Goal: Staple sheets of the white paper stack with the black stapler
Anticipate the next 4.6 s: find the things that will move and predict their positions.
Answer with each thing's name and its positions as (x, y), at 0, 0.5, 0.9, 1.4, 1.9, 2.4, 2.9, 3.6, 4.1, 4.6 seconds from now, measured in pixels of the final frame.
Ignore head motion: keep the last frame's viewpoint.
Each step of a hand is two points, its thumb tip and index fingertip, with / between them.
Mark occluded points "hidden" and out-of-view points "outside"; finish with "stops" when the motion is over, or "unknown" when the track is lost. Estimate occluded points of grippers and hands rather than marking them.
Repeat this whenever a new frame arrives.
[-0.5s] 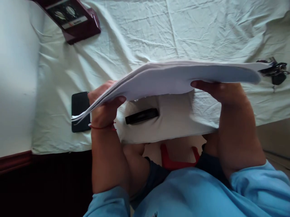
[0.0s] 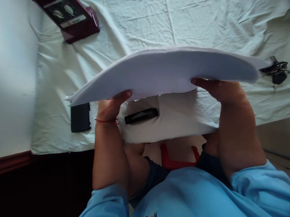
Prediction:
white paper stack: (165, 71) (169, 53) (176, 61) (182, 67) (185, 66) (187, 66) (190, 66) (187, 53) (176, 54) (178, 57)
black stapler: (141, 116) (141, 116) (141, 116) (141, 116) (138, 112) (137, 110) (137, 111) (142, 119) stops
left hand: (132, 91)/(122, 92) (130, 83)/(130, 81) (139, 90)/(131, 89) (150, 123)/(147, 109) (144, 115)/(144, 107) (143, 110)/(142, 107) (146, 110)/(144, 109) (145, 104)/(141, 110) (139, 93)/(131, 99) (141, 97)/(128, 104)
right hand: (191, 80)/(197, 70) (193, 78)/(199, 77) (196, 79)/(201, 79) (200, 82)/(203, 81) (203, 82)/(207, 81) (206, 82)/(207, 82) (208, 82)/(210, 82) (203, 71)/(209, 68) (198, 70)/(201, 66) (198, 68)/(202, 66)

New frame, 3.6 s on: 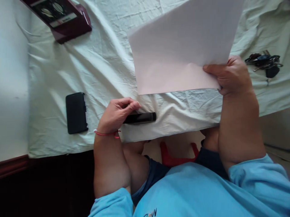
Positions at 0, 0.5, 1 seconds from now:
white paper stack: (182, 49) (171, 51) (173, 53)
left hand: (142, 102)/(138, 109) (135, 92)/(128, 98) (137, 95)/(125, 103)
right hand: (199, 67)/(204, 64) (193, 67)/(197, 62) (194, 64)/(198, 62)

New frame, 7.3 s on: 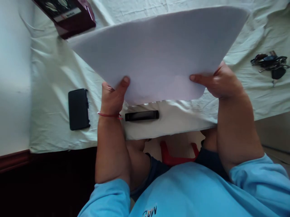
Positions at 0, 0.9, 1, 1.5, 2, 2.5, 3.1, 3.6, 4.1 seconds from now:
white paper stack: (162, 57) (182, 67) (184, 66) (187, 62) (188, 59) (186, 60) (186, 64) (183, 66) (179, 49)
black stapler: (142, 116) (142, 116) (142, 116) (137, 109) (135, 109) (135, 109) (135, 110) (135, 110) (138, 117)
left hand: (128, 77)/(126, 76) (148, 114)/(145, 102) (151, 121)/(151, 111) (145, 113)/(143, 106) (142, 112)/(139, 104) (143, 112)/(140, 105) (143, 110)/(141, 107) (146, 110)/(141, 110) (131, 89)/(130, 93)

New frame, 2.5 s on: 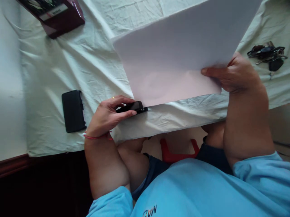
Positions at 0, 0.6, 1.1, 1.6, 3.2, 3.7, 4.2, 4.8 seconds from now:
white paper stack: (180, 55) (181, 60) (178, 62) (173, 44) (171, 43) (168, 42) (168, 43) (162, 45)
black stapler: (130, 109) (131, 110) (131, 110) (134, 117) stops
left hand: (139, 111)/(136, 104) (139, 109)/(138, 106) (142, 109)/(138, 110) (125, 88)/(125, 93) (120, 83)/(122, 95) (123, 85)/(117, 98) (122, 83)/(120, 96) (118, 77)/(116, 92)
right hand: (200, 73)/(205, 65) (199, 76)/(203, 70) (197, 75)/(201, 67) (193, 62)/(200, 55) (191, 61)/(197, 52) (190, 61)/(196, 52) (191, 62)/(196, 51) (191, 64)/(193, 58)

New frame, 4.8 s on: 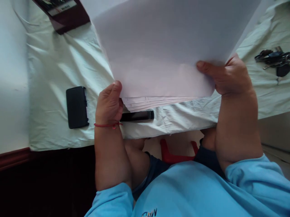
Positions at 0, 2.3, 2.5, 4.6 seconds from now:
white paper stack: (170, 45) (165, 53) (166, 47) (179, 54)
left hand: (124, 76)/(120, 91) (126, 78)/(124, 78) (128, 78)/(124, 77) (126, 79)/(123, 88)
right hand: (197, 66)/(199, 60) (189, 78)/(196, 66) (191, 76)/(198, 69) (189, 78)/(198, 67)

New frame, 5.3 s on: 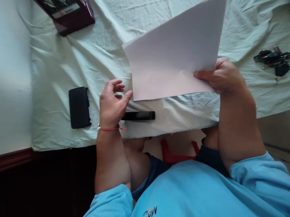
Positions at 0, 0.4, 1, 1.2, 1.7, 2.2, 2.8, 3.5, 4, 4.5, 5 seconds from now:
white paper stack: (176, 57) (178, 57) (178, 58) (178, 58) (180, 60) (182, 60) (184, 41) (175, 47) (175, 47) (171, 46) (170, 36)
black stapler: (138, 116) (137, 113) (132, 108) (130, 107) (130, 107) (132, 108) (142, 108) stops
left hand: (133, 92)/(125, 83) (144, 118)/(143, 111) (139, 111)/(136, 105) (138, 110)/(135, 104) (136, 104)/(133, 104) (139, 106)/(134, 107) (121, 89)/(121, 96) (141, 88)/(133, 95) (134, 91)/(126, 93) (124, 80)/(119, 86) (127, 77)/(121, 85)
right hand: (193, 76)/(196, 73) (196, 77)/(197, 72) (194, 77)/(197, 72) (195, 77)/(198, 72) (197, 78)/(201, 73) (196, 78)/(201, 74) (200, 66)/(210, 58) (196, 66)/(200, 60) (191, 61)/(193, 59) (189, 61)/(193, 56) (193, 57)/(198, 53)

